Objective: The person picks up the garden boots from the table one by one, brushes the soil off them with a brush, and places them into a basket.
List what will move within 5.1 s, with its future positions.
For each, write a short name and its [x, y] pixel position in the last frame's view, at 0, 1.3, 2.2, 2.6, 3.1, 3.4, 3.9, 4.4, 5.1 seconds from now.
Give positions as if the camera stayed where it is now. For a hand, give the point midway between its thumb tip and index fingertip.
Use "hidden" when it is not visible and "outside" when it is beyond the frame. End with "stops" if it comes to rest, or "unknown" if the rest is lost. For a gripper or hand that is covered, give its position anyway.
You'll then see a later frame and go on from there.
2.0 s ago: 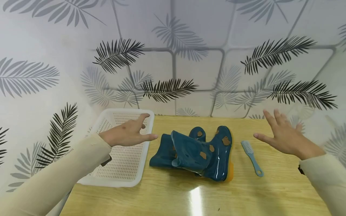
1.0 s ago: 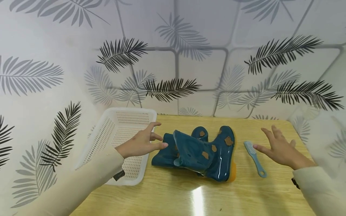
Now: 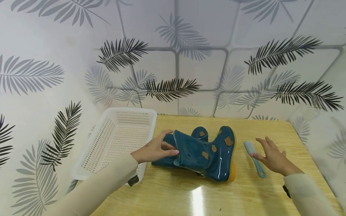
light blue brush: [254, 158] hidden [253, 157] [251, 155] [255, 150] [256, 148] [256, 144] [257, 145] [252, 140]
left hand: [177, 137] [183, 143] stops

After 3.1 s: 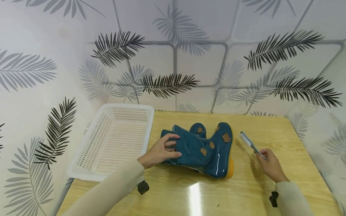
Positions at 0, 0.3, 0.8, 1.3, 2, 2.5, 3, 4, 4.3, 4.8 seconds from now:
light blue brush: [253, 146] [254, 145] [255, 141] [256, 142] [250, 137] [246, 137] [239, 137] [239, 144] [244, 143] [234, 141]
right hand: [252, 150] [252, 147] [253, 144] [251, 140] [249, 137] [244, 137] [239, 137] [239, 143] [245, 141] [236, 139]

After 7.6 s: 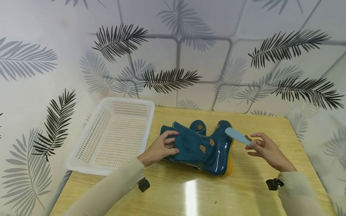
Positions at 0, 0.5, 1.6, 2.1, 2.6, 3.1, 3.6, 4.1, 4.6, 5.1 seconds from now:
light blue brush: [242, 138] [231, 136] [217, 147] [219, 146] [217, 148] [214, 147] [223, 150] [218, 150] [214, 148] [218, 145]
right hand: [245, 137] [234, 134] [223, 144] [226, 143] [223, 145] [222, 144] [228, 147] [223, 146] [223, 143] [226, 143]

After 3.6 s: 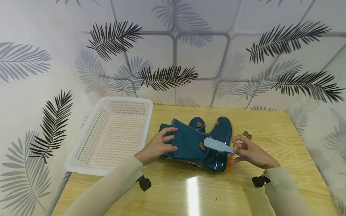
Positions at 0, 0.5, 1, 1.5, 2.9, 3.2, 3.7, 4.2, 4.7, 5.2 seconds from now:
light blue brush: [222, 147] [217, 147] [213, 146] [217, 142] [214, 145] [219, 150] [213, 148] [215, 144] [227, 144] [228, 146]
right hand: [227, 144] [223, 143] [222, 141] [225, 140] [225, 142] [227, 145] [223, 144] [225, 142] [233, 141] [234, 142]

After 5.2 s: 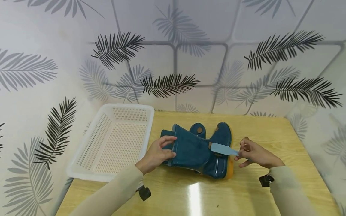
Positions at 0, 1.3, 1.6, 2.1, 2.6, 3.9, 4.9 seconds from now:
light blue brush: [229, 151] [228, 148] [236, 140] [238, 145] [229, 146] [231, 142] [239, 154]
right hand: [235, 147] [235, 144] [242, 138] [243, 141] [237, 142] [239, 141] [245, 152]

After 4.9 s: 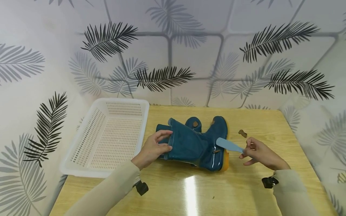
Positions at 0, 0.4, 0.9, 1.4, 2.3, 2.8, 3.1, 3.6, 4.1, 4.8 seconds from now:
teal rubber garden boot: [201, 145] [201, 145] [201, 145] [201, 144] [213, 140] stops
light blue brush: [234, 147] [226, 153] [248, 149] [244, 152] [245, 147] [233, 130] [235, 130] [237, 124] [239, 124] [235, 131]
left hand: [173, 138] [174, 137] [173, 138] [174, 137] [200, 119] [200, 122] [197, 122] [196, 123] [194, 124] [193, 125]
right hand: [240, 145] [235, 149] [254, 147] [250, 149] [251, 146] [239, 129] [239, 128] [242, 124] [243, 125] [242, 129]

